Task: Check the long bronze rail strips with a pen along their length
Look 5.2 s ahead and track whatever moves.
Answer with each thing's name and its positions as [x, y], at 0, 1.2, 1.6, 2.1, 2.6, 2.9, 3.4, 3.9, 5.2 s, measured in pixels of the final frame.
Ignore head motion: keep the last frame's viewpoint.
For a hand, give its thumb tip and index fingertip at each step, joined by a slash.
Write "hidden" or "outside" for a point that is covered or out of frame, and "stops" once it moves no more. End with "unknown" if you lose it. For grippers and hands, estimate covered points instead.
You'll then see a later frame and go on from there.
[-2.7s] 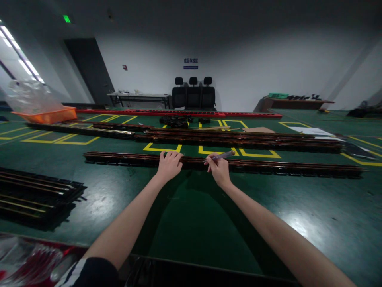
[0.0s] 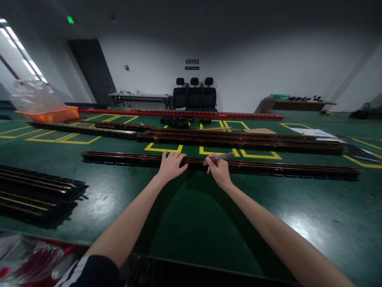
long black and bronze rail strip: [216, 165] [208, 164] [208, 164] [207, 164] [203, 164] stops
left hand: [187, 163]/[186, 157] [180, 161]/[185, 157] [181, 161]/[185, 157] [180, 161]/[185, 157] [179, 162]/[187, 157] [179, 162]/[187, 157] [179, 161]/[187, 157] [177, 161]/[185, 157] [188, 163]/[185, 157]

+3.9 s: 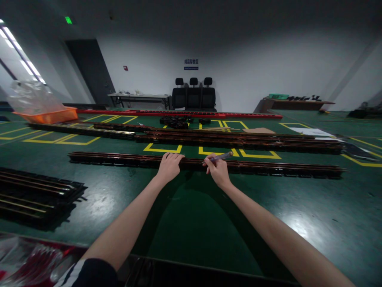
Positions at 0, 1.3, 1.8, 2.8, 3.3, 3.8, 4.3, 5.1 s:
long black and bronze rail strip: [201, 164] [202, 165] [198, 164] [190, 164] stops
left hand: [177, 161]/[185, 157] [187, 163]/[185, 158] [184, 162]/[185, 157] [177, 162]/[185, 157] [177, 162]/[185, 157] [177, 162]/[185, 157] [179, 162]/[184, 157] [190, 165]/[183, 158]

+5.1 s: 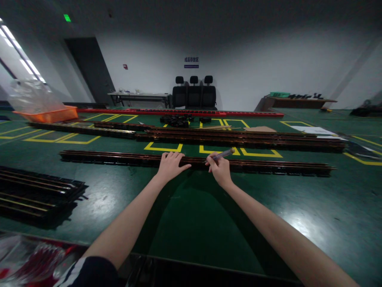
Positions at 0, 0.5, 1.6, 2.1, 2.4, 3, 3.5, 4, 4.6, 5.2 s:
long black and bronze rail strip: [191, 163] [191, 163] [185, 162] [182, 162] [180, 162] [178, 162] stops
left hand: [190, 164]/[183, 157] [190, 163]/[184, 157] [184, 161]/[187, 155] [181, 161]/[187, 155] [180, 161]/[187, 155] [179, 161]/[187, 155] [177, 161]/[186, 155] [177, 161]/[186, 156] [181, 162]/[186, 156] [188, 164]/[185, 157]

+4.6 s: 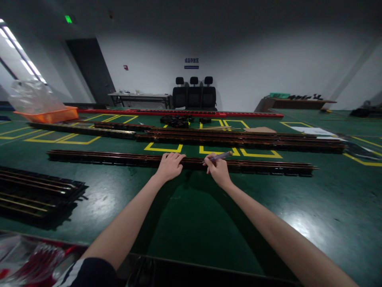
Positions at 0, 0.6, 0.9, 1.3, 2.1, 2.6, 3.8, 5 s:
long black and bronze rail strip: [176, 162] [176, 162] [176, 162] [176, 162] [171, 162] [168, 162] stops
left hand: [181, 163]/[185, 157] [188, 164]/[185, 157] [188, 163]/[185, 157] [188, 162]/[186, 157] [183, 161]/[186, 156] [181, 161]/[187, 156] stops

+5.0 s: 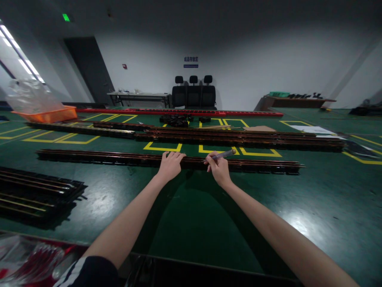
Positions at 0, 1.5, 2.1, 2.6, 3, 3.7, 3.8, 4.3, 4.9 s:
long black and bronze rail strip: [165, 161] [165, 161] [165, 160] [162, 161] [158, 161] [156, 161] stops
left hand: [179, 160]/[186, 156] [187, 164]/[186, 157] [189, 163]/[186, 157] [186, 162]/[187, 156] [183, 161]/[187, 156] [181, 161]/[188, 155] stops

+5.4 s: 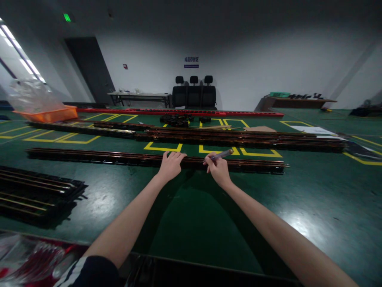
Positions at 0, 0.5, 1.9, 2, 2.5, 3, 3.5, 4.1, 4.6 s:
long black and bronze rail strip: [153, 160] [152, 160] [153, 160] [154, 160] [157, 160] [153, 160] [147, 159] stops
left hand: [178, 161]/[187, 156] [178, 161]/[187, 156] [188, 163]/[186, 156] [188, 163]/[186, 157] [188, 163]/[187, 157] [189, 163]/[186, 157] [188, 162]/[186, 157] [186, 161]/[190, 156] [183, 161]/[188, 155]

